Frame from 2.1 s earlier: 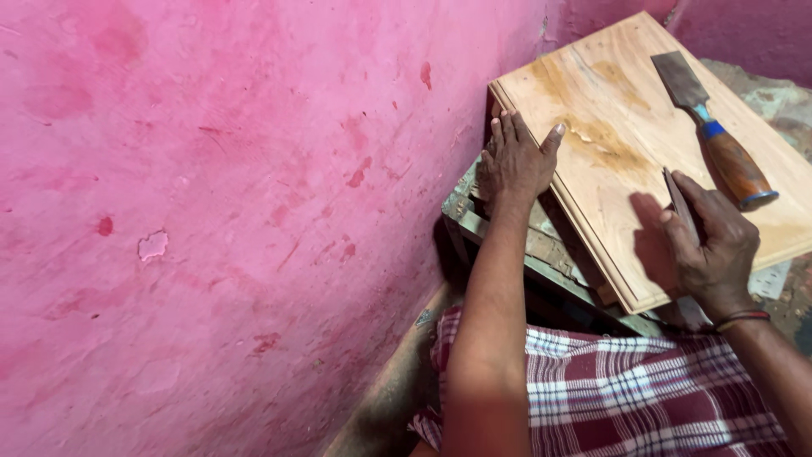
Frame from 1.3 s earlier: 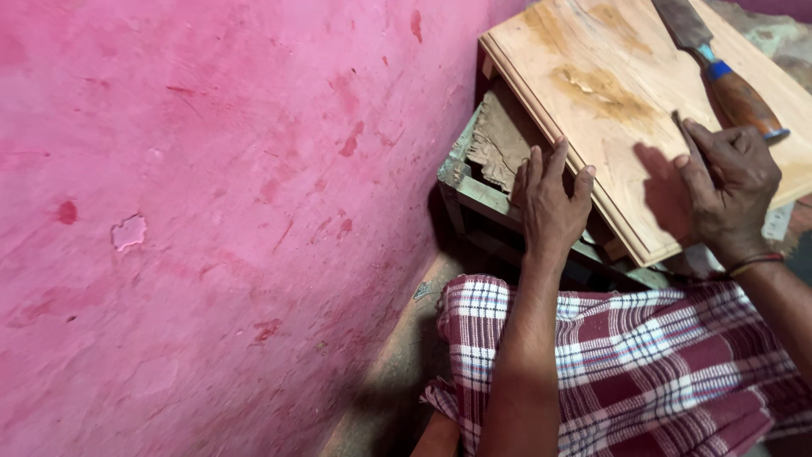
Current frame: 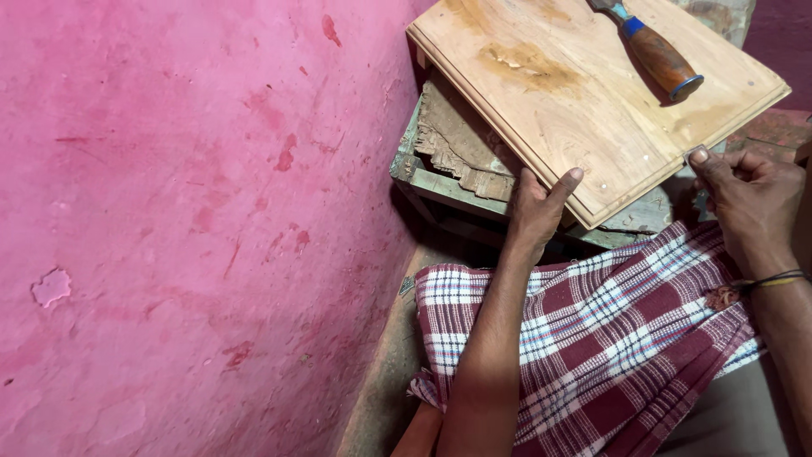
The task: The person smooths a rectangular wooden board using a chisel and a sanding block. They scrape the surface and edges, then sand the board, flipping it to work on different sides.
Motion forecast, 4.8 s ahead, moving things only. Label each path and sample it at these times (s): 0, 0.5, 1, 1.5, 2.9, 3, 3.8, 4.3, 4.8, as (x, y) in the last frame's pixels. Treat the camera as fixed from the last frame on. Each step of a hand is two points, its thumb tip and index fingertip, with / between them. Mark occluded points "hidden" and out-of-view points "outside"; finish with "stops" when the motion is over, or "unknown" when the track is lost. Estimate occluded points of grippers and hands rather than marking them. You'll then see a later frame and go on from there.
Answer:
rectangular wooden board: (590, 76) (598, 72) (597, 76) (599, 74) (597, 78) (597, 77) (611, 80) (593, 105) (580, 123)
folded brown sanding strip: (698, 165) (671, 190) (675, 183) (660, 185) (668, 188) (682, 182) (677, 177) (721, 146) (725, 124)
left hand: (582, 172)/(552, 171) (586, 169)/(551, 159) (580, 171)/(550, 159) (582, 171)/(551, 159) (583, 170)/(553, 154) (584, 172)/(553, 155) (531, 100)/(507, 116) (553, 164)/(513, 169) (569, 193)/(562, 189)
right hand: (698, 152)/(698, 172) (684, 181)/(684, 190) (681, 174)/(684, 190) (662, 179)/(667, 190) (675, 183)/(683, 194) (686, 173)/(692, 185) (663, 178)/(675, 204) (707, 151)/(714, 155) (709, 128)/(718, 125)

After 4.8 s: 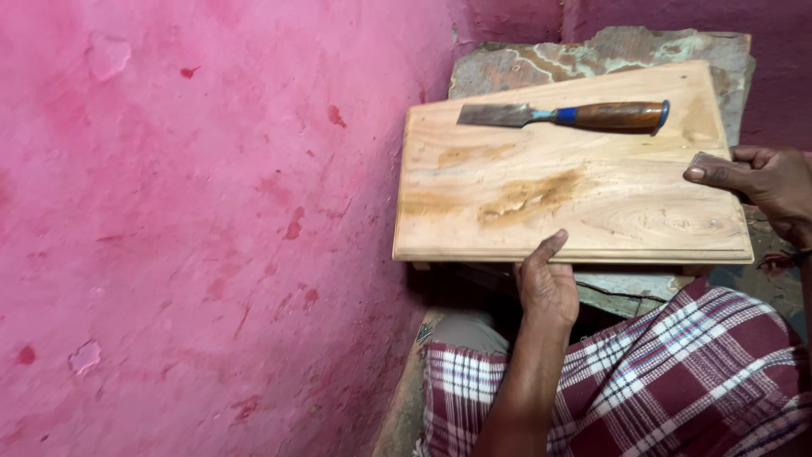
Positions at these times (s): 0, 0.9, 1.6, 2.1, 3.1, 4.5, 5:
rectangular wooden board: (568, 175) (573, 208) (567, 213) (562, 211) (544, 192) (535, 214) (514, 221)
wood-handled chisel with blue band: (565, 116) (565, 116) (541, 158) (557, 67) (543, 83) stops
folded brown sanding strip: (710, 169) (700, 168) (569, 140) (586, 66) (728, 63) (669, 79) (590, 75)
left hand: (561, 239)/(557, 235) (578, 282)/(572, 276) (548, 274)/(547, 268) (546, 270)/(553, 263) (492, 265)/(480, 269) (412, 320)/(426, 345) (417, 329)/(435, 353)
right hand: (692, 174)/(707, 169) (683, 177)/(694, 169) (575, 173)/(604, 143) (589, 90)/(595, 65) (684, 84)/(698, 91) (629, 113)/(640, 126) (592, 102)/(611, 115)

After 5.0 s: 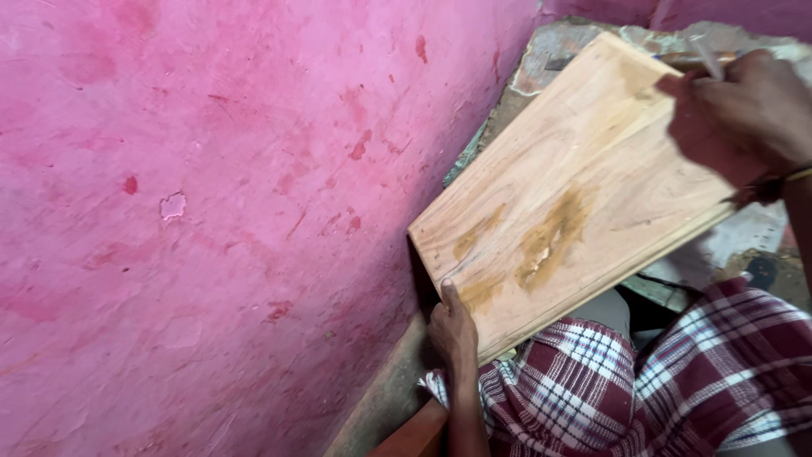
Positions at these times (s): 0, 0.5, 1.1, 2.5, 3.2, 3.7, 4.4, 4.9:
rectangular wooden board: (577, 197) (563, 186) (565, 184) (535, 209) (536, 196) (541, 194) (541, 194) (533, 195)
folded brown sanding strip: (708, 58) (689, 44) (694, 62) (594, 106) (595, 112) (591, 108) (681, 79) (640, 134)
left hand: (446, 283)/(455, 312) (443, 280)/(457, 303) (442, 270)/(454, 287) (436, 291)/(448, 311) (528, 124)/(473, 117) (517, 129)/(466, 121) (502, 98)/(468, 109) (491, 115)/(461, 120)
right hand: (701, 88)/(715, 108) (679, 69)/(696, 92) (676, 80)/(674, 80) (576, 114)/(612, 122) (590, 128)/(623, 125) (583, 123)/(615, 114) (689, 82)/(674, 107) (629, 149)/(628, 122)

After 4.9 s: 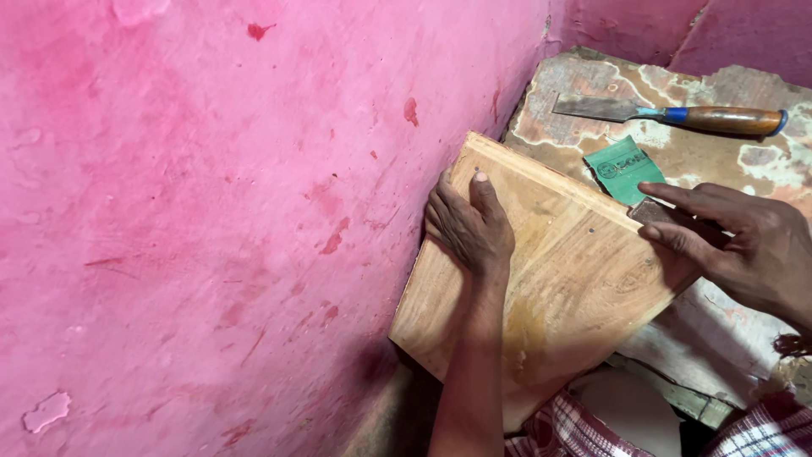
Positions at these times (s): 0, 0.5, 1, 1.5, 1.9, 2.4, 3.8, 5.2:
rectangular wooden board: (530, 277) (507, 296) (502, 300) (503, 294) (505, 292) (522, 290) (510, 313) (517, 306)
folded brown sanding strip: (660, 216) (597, 266) (608, 261) (610, 246) (625, 253) (631, 254) (624, 281) (585, 310)
left hand: (482, 176)/(446, 173) (437, 213)/(418, 211) (455, 228)/(421, 226) (472, 245)/(438, 239) (488, 239)/(449, 227) (510, 229)/(428, 232) (444, 261)/(422, 245) (444, 274)/(422, 243)
right hand: (646, 235)/(644, 196) (576, 292)/(597, 258) (583, 299)/(611, 267) (584, 274)/(606, 248) (601, 274)/(619, 254) (610, 278)/(631, 259) (614, 298)/(610, 285) (571, 304)/(576, 302)

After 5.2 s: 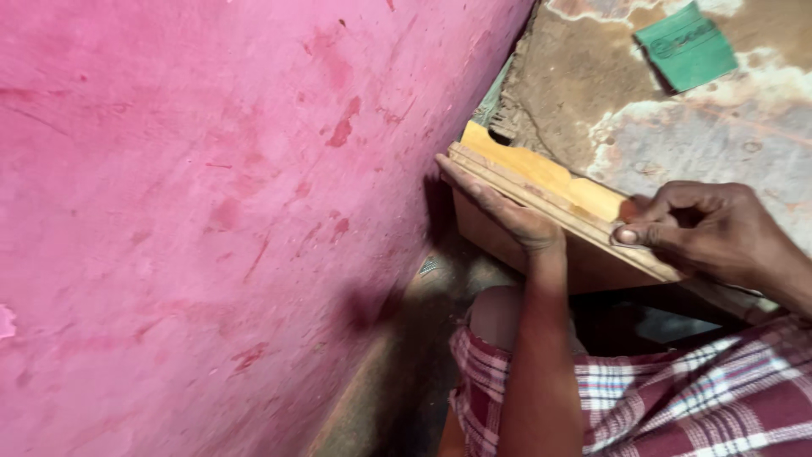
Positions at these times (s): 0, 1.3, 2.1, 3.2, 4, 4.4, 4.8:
rectangular wooden board: (558, 228) (567, 230) (550, 227) (558, 239) (569, 243) stops
wood-handled chisel with blue band: hidden outside (760, 279) (782, 339) (744, 326) (778, 348) (746, 328)
folded brown sanding strip: (628, 236) (695, 146) stops
left hand: (475, 190)/(444, 156) (506, 175)/(463, 161) (518, 183)/(472, 166) (631, 252)/(511, 213) (631, 261)/(511, 211) (639, 271)/(514, 211) (625, 267)/(510, 210)
right hand: (619, 228)/(622, 226) outside (802, 336)/(795, 265) (810, 377)/(795, 324) (766, 370)/(751, 319) (782, 373)/(763, 324) (772, 373)/(756, 326)

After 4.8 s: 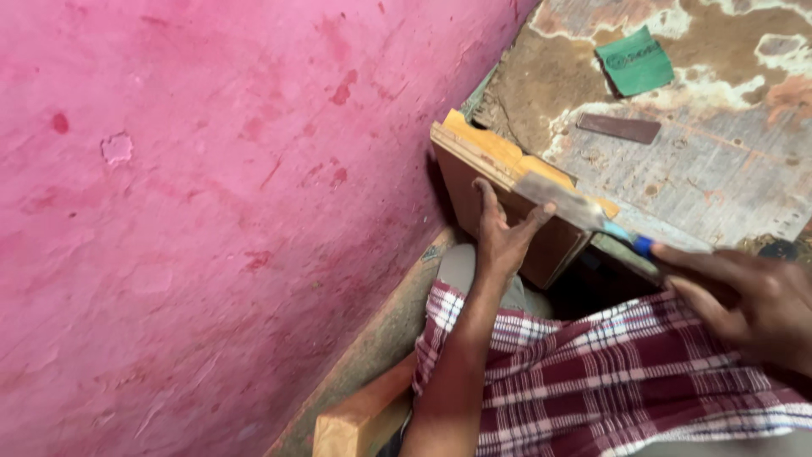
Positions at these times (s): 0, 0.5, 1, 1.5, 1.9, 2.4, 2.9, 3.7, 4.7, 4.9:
rectangular wooden board: (514, 201) (512, 202) (509, 200) (502, 194) (500, 195) (495, 191) (497, 192) (515, 186) (506, 175) (506, 190)
wood-handled chisel with blue band: (639, 244) (655, 254) (633, 234) (649, 239) (640, 242) (593, 209) (623, 231) (589, 182) (530, 141) (536, 157)
left hand: (551, 206)/(476, 181) (553, 209)/(476, 182) (553, 208)/(478, 185) (551, 201)/(471, 182) (539, 191)/(469, 176) (533, 185)/(467, 176) (533, 184)/(464, 177) (511, 152)/(456, 163) (502, 140)/(451, 158) (492, 147)/(453, 162)
right hand: (675, 290)/(662, 254) (677, 287)/(662, 247) (666, 283)/(655, 248) (663, 272)/(649, 234) (663, 275)/(647, 236) (631, 257)/(618, 221) (642, 260)/(629, 224) (612, 226)/(599, 196) (551, 170)/(538, 138) (575, 188)/(562, 156)

